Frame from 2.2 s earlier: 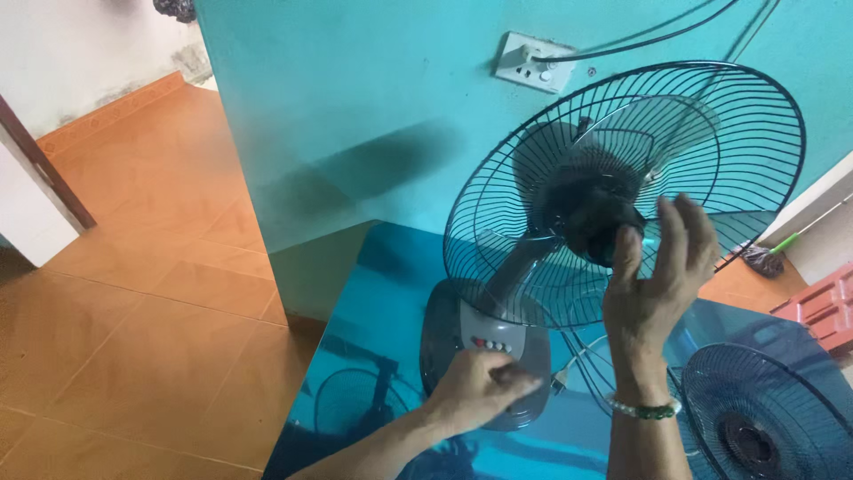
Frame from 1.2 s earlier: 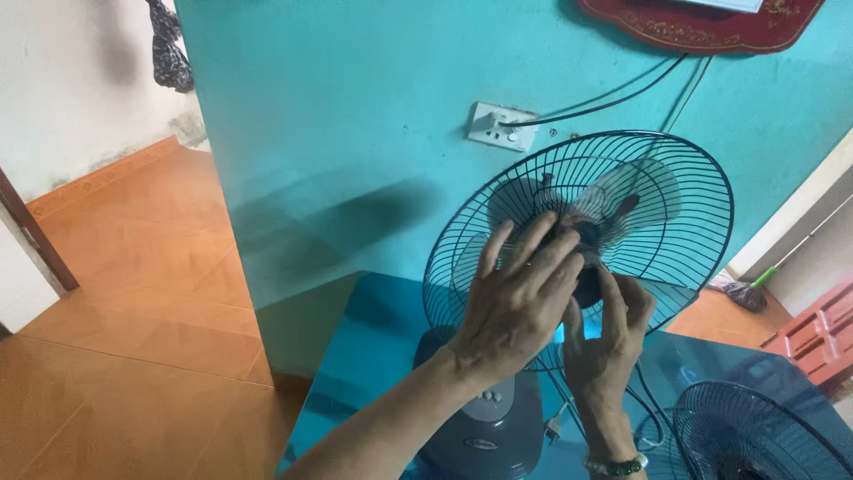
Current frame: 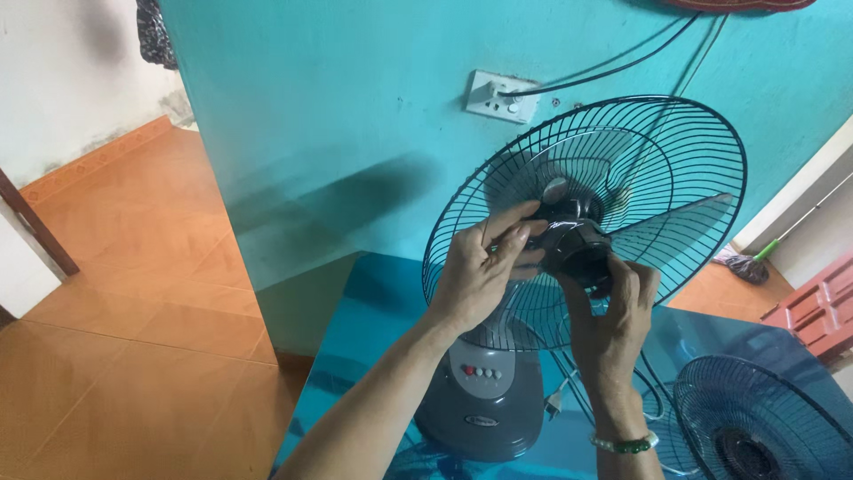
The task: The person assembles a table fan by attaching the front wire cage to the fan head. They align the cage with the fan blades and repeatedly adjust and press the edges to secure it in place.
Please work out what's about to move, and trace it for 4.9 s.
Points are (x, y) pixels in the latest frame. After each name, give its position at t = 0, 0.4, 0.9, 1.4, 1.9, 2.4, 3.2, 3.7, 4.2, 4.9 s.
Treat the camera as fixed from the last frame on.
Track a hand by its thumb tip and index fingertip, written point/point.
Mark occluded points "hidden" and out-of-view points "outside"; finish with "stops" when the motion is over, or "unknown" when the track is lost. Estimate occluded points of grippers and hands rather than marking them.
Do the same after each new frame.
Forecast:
translucent fan blade: (576, 247) (575, 246) (562, 253) (573, 244) (579, 226) (565, 239) (572, 229) (571, 246) (582, 234) (565, 240)
black blade cap: (589, 271) (587, 268) (571, 272) (578, 261) (578, 261) (578, 261) (583, 251) (582, 268) (594, 265) (566, 260)
left hand: (524, 227)/(536, 207) (520, 228)/(531, 209) (491, 278)/(498, 267) (516, 334)/(515, 329) (593, 261)/(599, 225) (534, 306)/(530, 265) (573, 270)/(572, 219) (565, 403)/(560, 367) (578, 262)/(592, 204) (522, 321)/(518, 296)
right hand: (562, 278)/(602, 256) (563, 279)/(602, 255) (562, 264)/(617, 220) (619, 253)/(652, 229) (548, 279)/(571, 239) (602, 260)/(626, 228) (583, 257)/(594, 233) (602, 284)/(609, 261) (601, 269)/(616, 249) (562, 240)/(591, 212)

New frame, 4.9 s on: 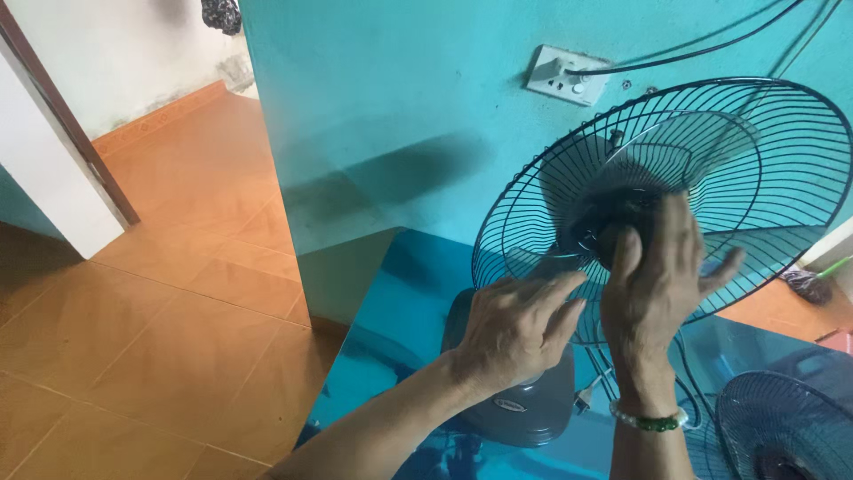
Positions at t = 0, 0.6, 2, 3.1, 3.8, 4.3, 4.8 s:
front wire fan cage: (786, 453) (786, 453) (786, 453) outside outside (788, 453) (685, 479)
translucent fan blade: (632, 227) (628, 238) (632, 244) (652, 239) stops
black blade cap: (632, 248) (640, 258) (640, 269) (662, 260) stops
left hand: (580, 305)/(579, 279) (607, 304)/(612, 274) (598, 252)/(625, 226) outside (776, 349)/(751, 353) (725, 363)/(734, 350) (686, 374)/(678, 366)
right hand: (631, 226)/(668, 199) (628, 294)/(672, 278) (619, 279)/(672, 254) outside outside outside (741, 403)/(734, 393)

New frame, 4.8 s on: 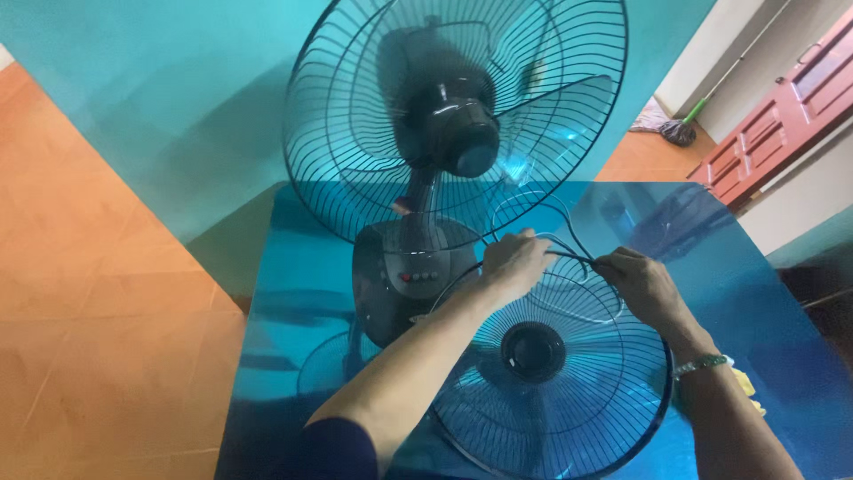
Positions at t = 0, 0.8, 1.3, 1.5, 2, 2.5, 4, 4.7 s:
front wire fan cage: (533, 352) (506, 359) (531, 385) (522, 386) (501, 374) (491, 368) (524, 353) (527, 341)
left hand: (551, 257)/(545, 251) (531, 258)/(526, 261) (493, 291)/(501, 275) (537, 288)/(538, 287) (534, 263)/(535, 264) (496, 272)/(494, 273) (512, 272)/(510, 269) (550, 249)/(554, 247)
right hand: (598, 269)/(595, 262) (573, 271)/(576, 266) (608, 310)/(610, 304) (576, 291)/(579, 288) (552, 270)/(553, 265) (585, 289)/(581, 277) (614, 284)/(610, 277) (589, 261)/(584, 254)

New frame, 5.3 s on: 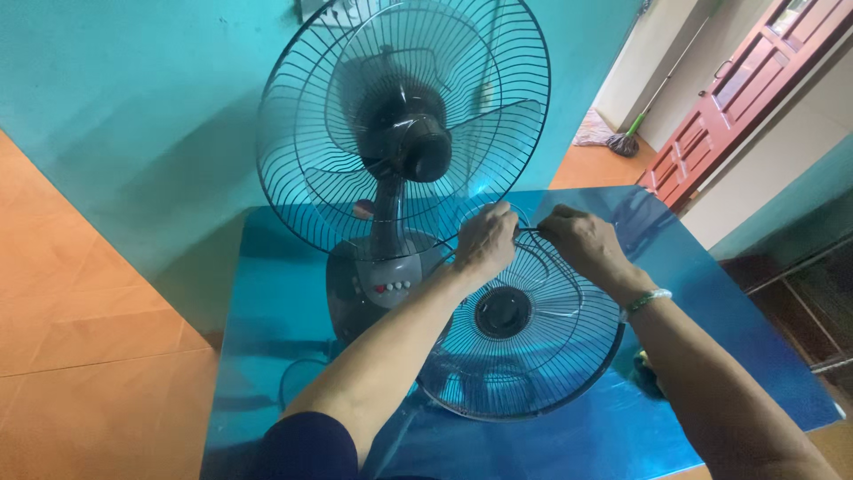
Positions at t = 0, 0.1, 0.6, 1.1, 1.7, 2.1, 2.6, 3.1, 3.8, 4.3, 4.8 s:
front wire fan cage: (504, 312) (500, 314) (522, 295) (523, 286) (523, 302) (544, 358) (526, 378) (537, 367) (532, 350) stops
left hand: (508, 228)/(509, 230) (510, 233)/(505, 235) (541, 227)/(540, 228) (547, 213)/(543, 213) (514, 231)/(509, 233) (504, 246)/(495, 251) (494, 263)/(479, 264) (523, 262)/(527, 263) (530, 252)/(532, 256) (637, 431)/(619, 372) (575, 375)/(571, 352)
right hand: (543, 236)/(541, 230) (555, 246)/(554, 223) (581, 228)/(564, 221) (585, 216)/(570, 210) (609, 242)/(606, 233) (593, 250)/(592, 260) (572, 267)/(570, 282) (563, 270)/(564, 270) (576, 265)/(575, 263) (586, 275)/(591, 273) (591, 256)/(591, 249)

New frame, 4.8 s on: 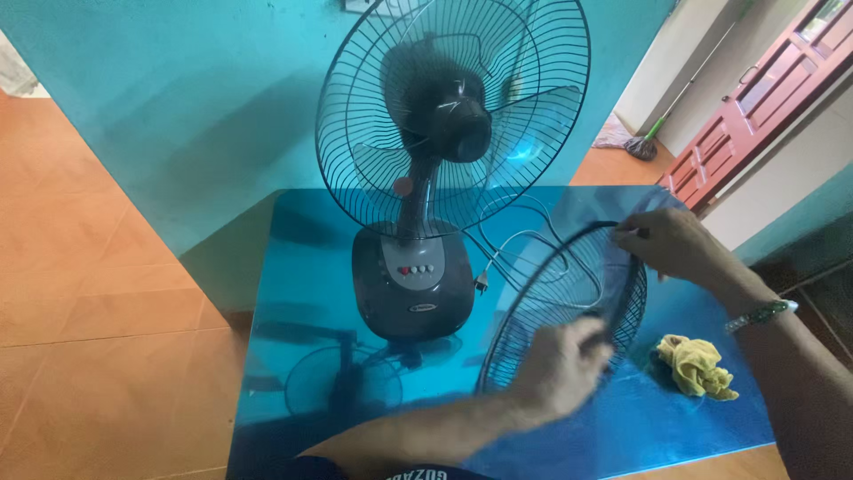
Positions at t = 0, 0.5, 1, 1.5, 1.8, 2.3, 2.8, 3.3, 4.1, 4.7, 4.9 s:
front wire fan cage: (566, 333) (565, 330) (561, 329) (573, 323) (577, 323) (586, 325) (589, 321) (595, 319) (503, 180) (462, 152) (452, 155)
left hand: (608, 349)/(604, 328) (578, 293)/(580, 269) (571, 271)/(564, 254) (542, 272)/(536, 274) (566, 269)/(556, 275) (586, 265)/(572, 267) (525, 267)/(518, 279) (489, 277)/(489, 291) (335, 252)/(351, 269) (269, 164)/(258, 161) (272, 170)/(269, 176)
right hand: (622, 241)/(621, 235) (606, 288)/(604, 273) (596, 272)/(597, 280) (631, 275)/(622, 258) (598, 263)/(589, 260) (612, 265)/(614, 264) (635, 265)/(643, 252) (717, 290)/(718, 281) (612, 97)/(601, 96) (590, 96)/(586, 72) (585, 73)/(564, 87)

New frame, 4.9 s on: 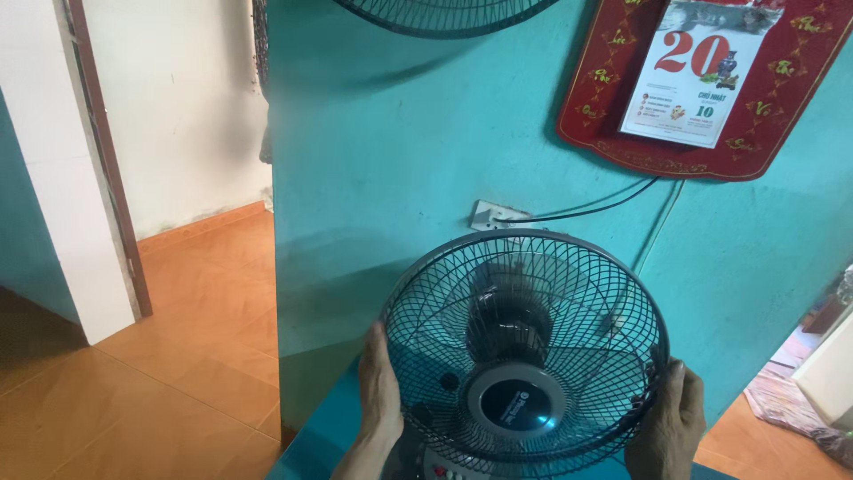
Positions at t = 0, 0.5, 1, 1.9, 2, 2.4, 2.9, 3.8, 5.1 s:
front wire fan cage: (520, 381) (518, 377) (520, 377) (530, 380) (531, 377) (528, 380) (518, 376) (528, 376) (535, 367)
left hand: (373, 329)/(373, 327) (375, 322)/(376, 318) (374, 326)/(376, 319) (492, 245)/(494, 237) (491, 242)/(496, 235) (496, 233)/(494, 239) (495, 234)/(493, 234) (485, 243)/(484, 240) (386, 343)/(392, 344)
right hand: (679, 366)/(659, 366) (645, 371)/(656, 347) (661, 338)/(641, 348) (656, 354)/(647, 353) (664, 352)/(651, 348) (675, 342)/(654, 340) (670, 344)/(649, 347) (668, 336)/(644, 325) (650, 404)/(592, 370)

